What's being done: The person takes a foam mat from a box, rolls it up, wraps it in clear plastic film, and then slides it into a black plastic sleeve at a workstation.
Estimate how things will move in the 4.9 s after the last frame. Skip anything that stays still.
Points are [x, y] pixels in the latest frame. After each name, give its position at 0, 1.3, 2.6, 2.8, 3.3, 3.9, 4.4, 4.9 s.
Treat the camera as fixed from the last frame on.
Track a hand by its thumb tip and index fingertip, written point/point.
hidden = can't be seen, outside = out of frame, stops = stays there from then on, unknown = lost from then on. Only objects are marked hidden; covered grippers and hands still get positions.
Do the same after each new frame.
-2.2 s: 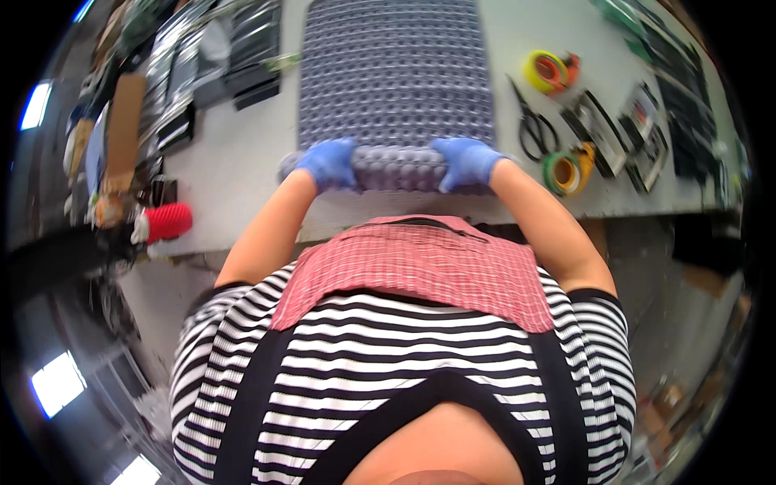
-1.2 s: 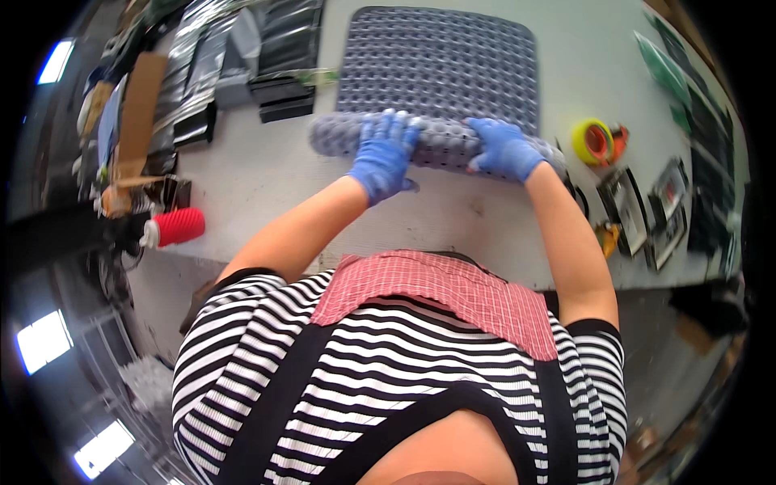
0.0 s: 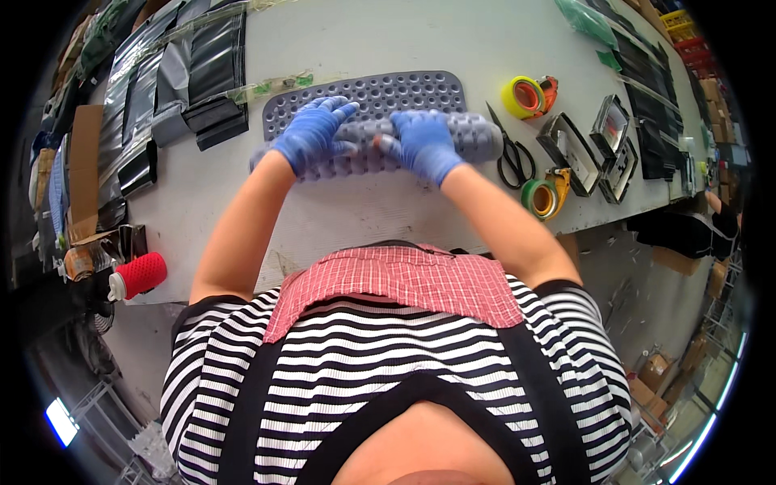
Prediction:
gray-purple perforated foam mat: [373, 136] [390, 189] [389, 192] [386, 194] [385, 194] [384, 195] [387, 192] [389, 193]
black scissors: [510, 152] [510, 152] [510, 152] [510, 152] [510, 152] [510, 152] [487, 123] [504, 89]
orange dispenser with yellow tape: [529, 97] [529, 97] [529, 97] [529, 97] [529, 97] [529, 97] [529, 97] [545, 83]
left hand: [355, 170]/[358, 112] [349, 233]/[344, 173] [352, 233]/[348, 177] [353, 231]/[350, 176] unknown
right hand: [381, 142]/[399, 124] [555, 136]/[557, 140] [588, 160]/[586, 155] [695, 330]/[705, 321] [661, 390]/[672, 385] [653, 388]/[667, 375] [484, 142]/[484, 126] [538, 95]/[538, 90]

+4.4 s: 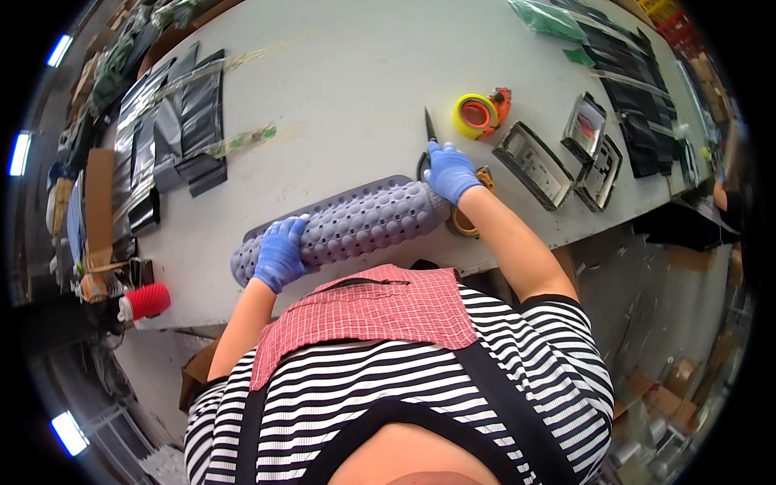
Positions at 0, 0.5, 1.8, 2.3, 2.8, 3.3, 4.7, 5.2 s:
gray-purple perforated foam mat: [339, 228] [344, 228] [328, 239] [328, 239] [337, 241] [324, 220] [294, 103] [294, 214]
small roll of clear stretch film: hidden hidden [308, 210] [311, 207] [315, 275] [307, 178] [302, 202] [518, 164]
black scissors: [433, 148] [448, 108] stops
orange dispenser with yellow tape: [481, 114] [489, 93] stops
left hand: [316, 268]/[306, 217] [314, 270]/[304, 217] [314, 215]/[310, 198] [307, 192]/[308, 188] [318, 212]/[323, 210] [318, 244]/[304, 215] [288, 118]/[283, 102] [276, 245]/[262, 205]
right hand: [434, 167]/[434, 151] [489, 108]/[490, 102] [326, 215]/[324, 204] [338, 197]/[332, 181] [320, 245]/[324, 200] [317, 175]/[312, 164] [315, 192]/[316, 187] [522, 164]/[524, 159]

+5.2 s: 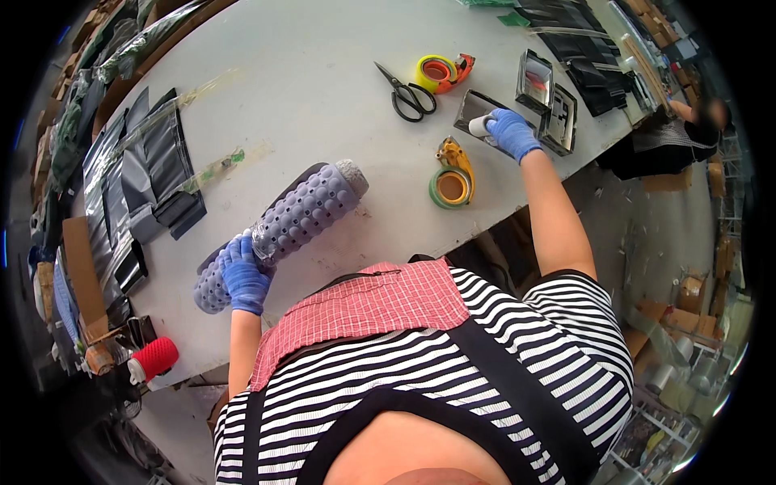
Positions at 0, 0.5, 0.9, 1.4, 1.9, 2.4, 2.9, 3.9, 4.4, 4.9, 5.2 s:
gray-purple perforated foam mat: [281, 230] [276, 231] [280, 226] [275, 227] [286, 260] [287, 259] [307, 267] stops
small roll of clear stretch film: [481, 126] [424, 126] [424, 126] [424, 126] [424, 126] hidden hidden hidden hidden hidden hidden
clear plastic wrapping sheet: hidden hidden hidden hidden hidden hidden hidden [406, 158] [400, 175] [400, 171] [400, 168]
yellow dispenser with green tape: [452, 178] [452, 178] [452, 178] [452, 178] [429, 165] [434, 173] stops
long rectangular metal tin: [487, 119] [487, 119] [487, 119] [475, 146] [477, 146] [452, 192] hidden hidden hidden hidden hidden
left hand: [270, 266]/[248, 230] [268, 265]/[243, 231] [268, 263]/[244, 227] [266, 263]/[244, 228] [274, 283]/[260, 255] [279, 278]/[256, 257] [395, 350]/[391, 345] [424, 351]/[420, 347] [420, 344]/[418, 340] stops
right hand: [485, 127]/[485, 122] [434, 122]/[447, 127] [473, 147]/[479, 143] [457, 182]/[465, 164] [440, 161]/[448, 141] [429, 271]/[425, 261] [432, 255]/[430, 247] [440, 162]/[439, 150] [406, 196]/[400, 183] [406, 187]/[406, 183] [407, 188]/[410, 184]

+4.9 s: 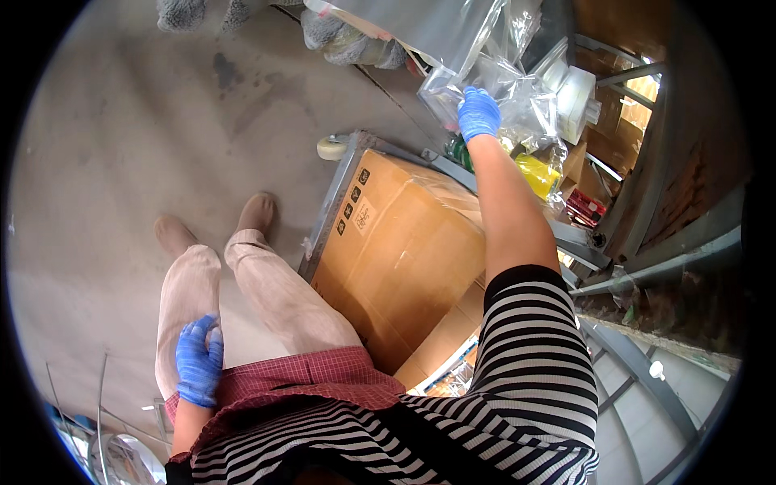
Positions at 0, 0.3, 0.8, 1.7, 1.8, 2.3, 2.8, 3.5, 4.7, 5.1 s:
clear plastic wrapping sheet: [467, 79] [471, 78] [469, 83] [472, 63] [470, 51] [463, 47] [450, 66] [351, 168] hidden hidden
left hand: [215, 333]/[213, 320] [212, 332]/[210, 319] [217, 331]/[214, 318] [225, 328]/[223, 315] [231, 323]/[228, 309] [433, 71]/[421, 70] [405, 107]/[401, 108] [274, 253]/[268, 247] unknown
right hand: [465, 99]/[468, 97] [465, 102]/[466, 104] [462, 106]/[465, 102] [449, 87]/[451, 80] [449, 84]/[450, 77] [461, 69]/[464, 58] [434, 83]/[451, 81] [483, 128]/[436, 119] unknown

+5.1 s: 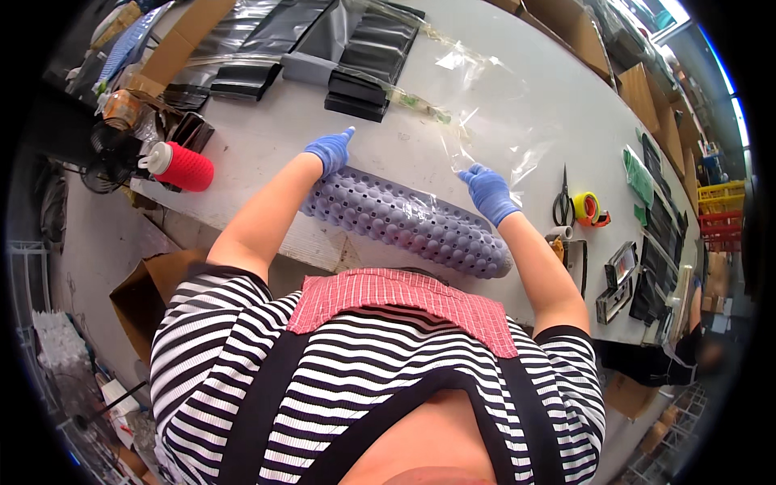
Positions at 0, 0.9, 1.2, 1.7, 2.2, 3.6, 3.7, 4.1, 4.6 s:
clear plastic wrapping sheet: [449, 115] [465, 121] [445, 126] [428, 141] [438, 151] [425, 185] [430, 195] [429, 198] [429, 184]
left hand: [342, 145]/[349, 130] [418, 83]/[419, 88] [355, 102]/[356, 104] [320, 140]/[322, 142] [321, 152]/[321, 153] [299, 187]/[299, 187] [301, 185]/[300, 186] [298, 188]/[301, 189] [309, 198]/[311, 190]
right hand: [467, 181]/[459, 172] [459, 200]/[444, 178] [479, 210]/[479, 202] [500, 221]/[491, 214] [492, 226]/[509, 225] [502, 256]/[505, 256] [504, 260]/[505, 258] [508, 265]/[505, 262] [506, 265]/[500, 258]

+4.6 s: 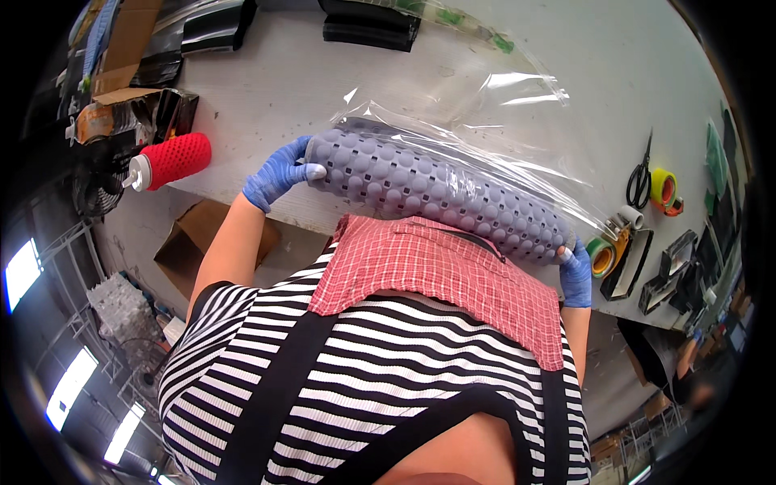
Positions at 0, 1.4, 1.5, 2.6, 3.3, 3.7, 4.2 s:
gray-purple perforated foam mat: [443, 190] [462, 183] [464, 185] [469, 137] [455, 199] [459, 180] [484, 148]
clear plastic wrapping sheet: [485, 136] [507, 109] [511, 103] [476, 72] [473, 127] [473, 131] [486, 136]
left hand: [324, 169]/[330, 143] [418, 65]/[404, 62] [405, 56]/[392, 55] [436, 143]/[458, 96] [433, 213]/[456, 161] [382, 122]/[373, 104] [442, 160]/[481, 97]
right hand: [565, 248]/[560, 228] [493, 208]/[495, 166] [492, 208]/[495, 165] [497, 174]/[499, 111] [484, 225]/[484, 163] [477, 209]/[479, 153] [501, 183]/[517, 122]

